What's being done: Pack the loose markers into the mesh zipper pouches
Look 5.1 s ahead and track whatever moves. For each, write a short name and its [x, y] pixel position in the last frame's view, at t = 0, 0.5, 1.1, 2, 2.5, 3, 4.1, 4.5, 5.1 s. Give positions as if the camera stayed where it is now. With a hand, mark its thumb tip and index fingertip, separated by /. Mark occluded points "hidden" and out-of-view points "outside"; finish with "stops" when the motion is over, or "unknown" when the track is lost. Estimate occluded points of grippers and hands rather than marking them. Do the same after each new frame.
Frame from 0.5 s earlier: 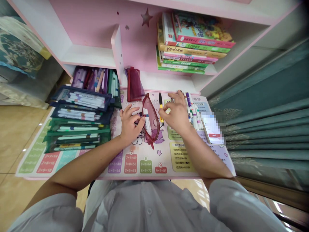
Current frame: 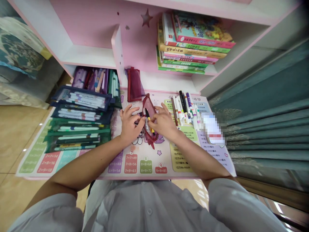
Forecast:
thin brown pencil: [174, 111] [174, 111] [174, 111] [164, 110] [151, 121] hidden hidden hidden hidden
white marker: [177, 110] [177, 110] [177, 110] [177, 110] [177, 110] [177, 110] [175, 106] [155, 112] [149, 121]
right hand: [149, 122]/[151, 125] [153, 114]/[154, 116] [173, 109]/[176, 107] [164, 108]/[164, 112] [150, 115]/[152, 119] [147, 118]/[150, 120] [172, 106]/[174, 107] [156, 114]/[158, 117] [147, 121]/[150, 124]

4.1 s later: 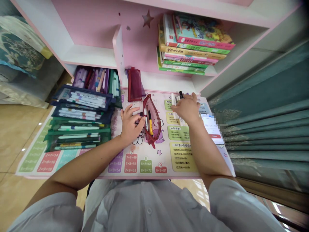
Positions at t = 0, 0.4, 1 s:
white marker: [175, 106] [156, 112] [149, 121]
right hand: [172, 107]/[174, 107] [157, 114]/[158, 117] [147, 121]/[150, 124]

